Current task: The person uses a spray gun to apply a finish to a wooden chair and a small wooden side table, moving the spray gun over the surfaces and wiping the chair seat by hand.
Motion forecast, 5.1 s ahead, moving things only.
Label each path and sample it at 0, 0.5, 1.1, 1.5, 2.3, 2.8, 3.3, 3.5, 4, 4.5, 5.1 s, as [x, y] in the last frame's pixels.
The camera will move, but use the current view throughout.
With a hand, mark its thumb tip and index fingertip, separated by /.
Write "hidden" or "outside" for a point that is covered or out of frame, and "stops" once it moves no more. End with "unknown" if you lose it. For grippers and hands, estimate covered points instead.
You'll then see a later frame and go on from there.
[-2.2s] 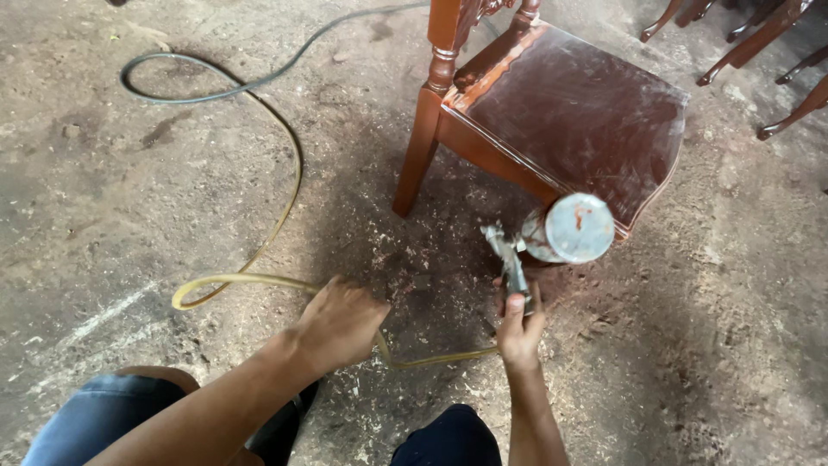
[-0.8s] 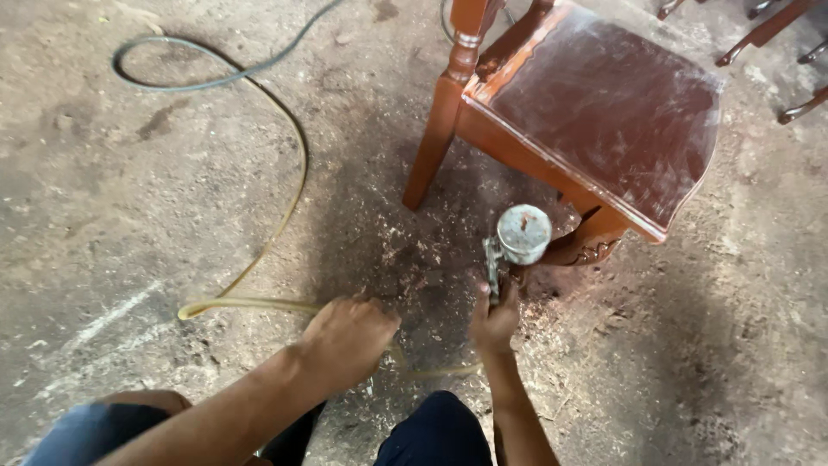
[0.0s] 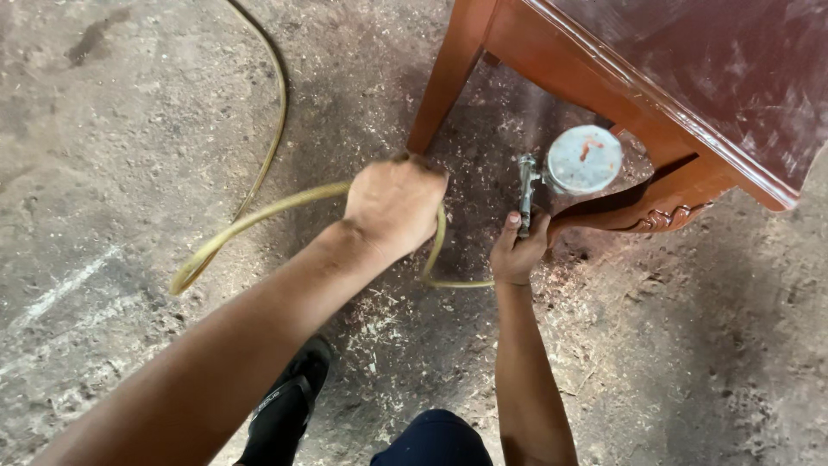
metal spray gun with paint cup: [561, 173] [538, 163] [556, 154] [537, 153] [626, 352] [747, 320] [714, 348] [706, 441] [605, 388] [682, 412] [763, 375]
yellow air hose: [213, 246] [204, 276] [194, 279] [192, 284] [206, 263] [281, 262] [246, 290] [242, 298] [255, 322] [271, 302] [216, 276]
left hand: [422, 203]/[415, 199] [409, 236]/[409, 228] [401, 238]/[402, 227] [405, 245]/[406, 236] [406, 325]/[400, 323] [522, 364]/[507, 349] [462, 375]/[449, 374] [441, 391]/[432, 390] [445, 416]/[446, 419] [481, 392]/[478, 389] [536, 253]/[543, 248]
right hand: [515, 218]/[522, 213] [505, 205]/[518, 217] [514, 204]/[526, 205] [503, 199]/[516, 211] [570, 381]/[575, 368] [684, 347]/[663, 338] [658, 379]/[651, 360] outside/[640, 456] [577, 432]/[579, 433] [629, 451]/[625, 432] outside/[631, 432]

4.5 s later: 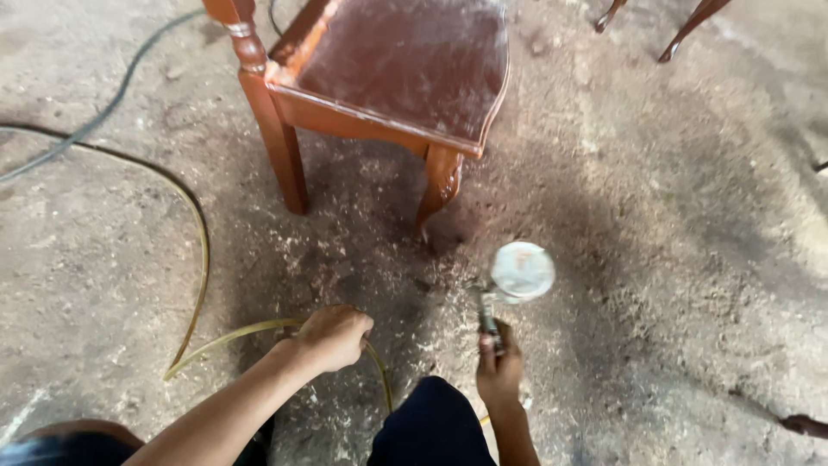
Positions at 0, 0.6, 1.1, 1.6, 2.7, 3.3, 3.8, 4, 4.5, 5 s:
metal spray gun with paint cup: [506, 287] [453, 221] [459, 266] [310, 236] [516, 296] [543, 306] [517, 285] [507, 278] [501, 205] [519, 217]
yellow air hose: [181, 365] [116, 360] [116, 360] [50, 411] [176, 297] stops
carved red-brown wooden chair: [388, 67] [388, 67] [388, 67] [388, 67] [388, 67] [394, 50] [356, 63] [333, 64] [334, 66] [317, 88]
left hand: [358, 341]/[357, 341] [359, 225]/[368, 220] [340, 178]/[350, 186] [284, 297]/[278, 299] [371, 158]/[358, 137] [357, 127]/[333, 117] [261, 89]/[286, 97] [204, 75]/[259, 86] [428, 161]/[409, 91] [354, 147]/[358, 124]
right hand: [482, 332]/[484, 323] [431, 305]/[427, 301] [416, 304]/[430, 292] [288, 283]/[323, 247] [463, 348]/[474, 319] [483, 344]/[493, 334] [466, 341]/[471, 318] [461, 329]/[462, 311] [473, 255]/[461, 259] [488, 265]/[469, 271]

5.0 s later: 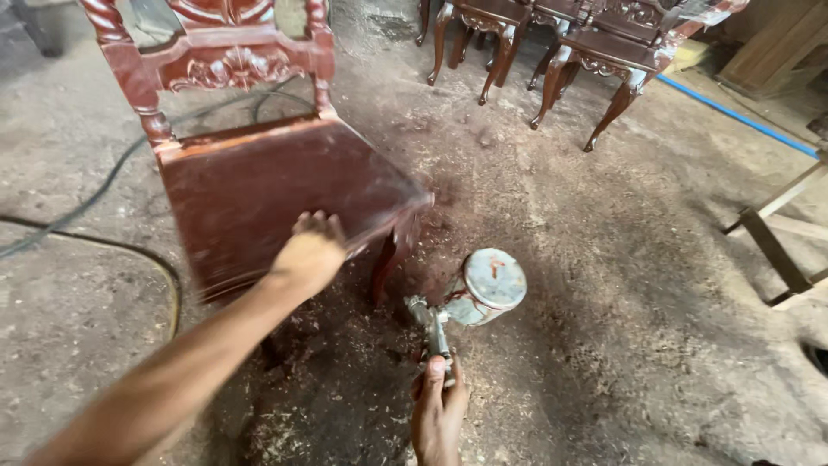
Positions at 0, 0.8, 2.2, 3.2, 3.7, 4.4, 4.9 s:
metal spray gun with paint cup: [463, 304] [389, 284] [259, 300] [203, 432] [206, 445] [194, 454] outside
yellow air hose: [175, 304] [175, 304] outside outside outside outside outside
carved red-brown wooden chair: [282, 194] [231, 199] stops
left hand: [315, 244]/[318, 224] [233, 403]/[246, 358] outside outside outside outside outside
right hand: [437, 354]/[423, 358] [371, 345]/[361, 345] [247, 373]/[238, 369] outside outside outside outside

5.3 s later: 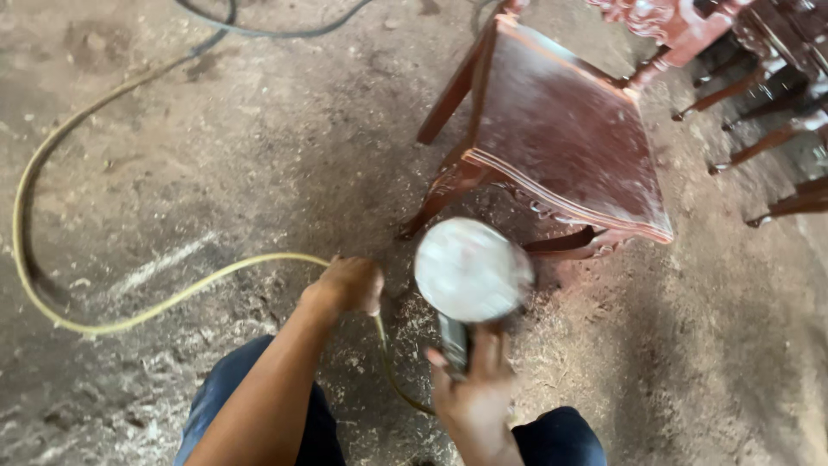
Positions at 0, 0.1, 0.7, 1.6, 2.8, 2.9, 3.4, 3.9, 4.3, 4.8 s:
metal spray gun with paint cup: [466, 287] [435, 255] [421, 310] [471, 362] [379, 278] [396, 283] [482, 304] [519, 323] [501, 333] [531, 337]
yellow air hose: [97, 330] [92, 333] [82, 336] [96, 319] [94, 322] [95, 320] [167, 311] [166, 329] [181, 358] [170, 380]
left hand: [370, 308]/[373, 299] [363, 306]/[365, 298] [350, 306]/[350, 298] [359, 305]/[362, 298] [308, 305]/[305, 308] [320, 307]/[320, 306] [404, 330]/[415, 310] [405, 350]/[407, 346] [410, 367]/[413, 368] [417, 381]/[421, 376]
right hand: [440, 341]/[473, 321] [408, 328]/[453, 316] [393, 368]/[441, 346] [438, 404]/[463, 366] [366, 327]/[392, 321] [379, 335]/[401, 331] [458, 345]/[451, 348] [485, 363]/[472, 362] [484, 398]/[486, 358] [500, 420]/[498, 368]

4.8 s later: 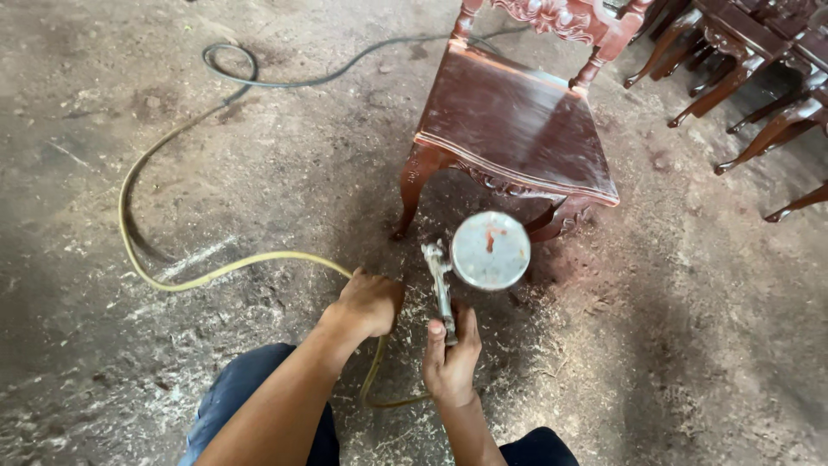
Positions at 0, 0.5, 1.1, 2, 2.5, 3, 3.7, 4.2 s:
metal spray gun with paint cup: [470, 263] [460, 279] [478, 297] [585, 312] [579, 293] [541, 275] [587, 312] [620, 321]
yellow air hose: [175, 287] [170, 286] [173, 285] [191, 279] [191, 281] [195, 278] [217, 276] [224, 273]
left hand: [382, 318]/[388, 317] [386, 317]/[392, 313] [384, 313]/[393, 307] [393, 323]/[393, 326] [392, 320]/[392, 322] [393, 320]/[402, 319] [399, 324]/[399, 323] [403, 328]/[402, 325]
right hand: [435, 325]/[450, 301] [425, 334]/[445, 302] [441, 344]/[458, 313] [535, 348]/[532, 341] [533, 339]/[520, 334] [504, 333]/[496, 325] [540, 360]/[532, 354] [563, 368]/[554, 363]

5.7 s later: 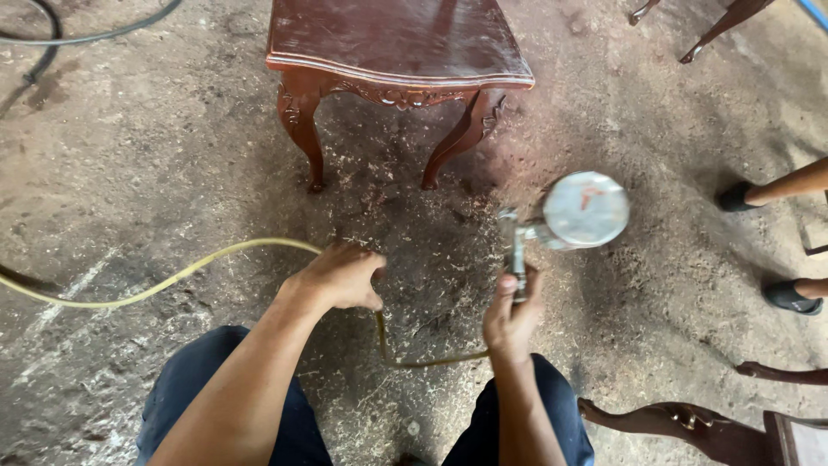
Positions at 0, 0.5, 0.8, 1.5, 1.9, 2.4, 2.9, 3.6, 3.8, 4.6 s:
metal spray gun with paint cup: [556, 227] [479, 209] [435, 182] [418, 205] [499, 199] [581, 209] [629, 211] [657, 214] [643, 216] [589, 221]
yellow air hose: [110, 304] [120, 305] [144, 312] [154, 309] [145, 302] [165, 311] [246, 265] [278, 280] [264, 286] [290, 277]
left hand: [371, 302]/[370, 280] [368, 301]/[371, 289] [360, 289]/[369, 283] [370, 298]/[379, 284] [369, 292]/[377, 277] [392, 279]/[381, 275] [404, 241]/[397, 231] [420, 262]/[408, 256] [404, 265]/[395, 262] [413, 270]/[415, 258]
right hand: [512, 281]/[509, 275] [451, 259]/[467, 259] [412, 236]/[440, 246] [399, 250]/[425, 256] [471, 248]/[479, 251] [554, 255]/[541, 260] [599, 256]/[563, 257] [640, 266]/[589, 259] [634, 268]/[579, 266] [589, 255]/[548, 265]

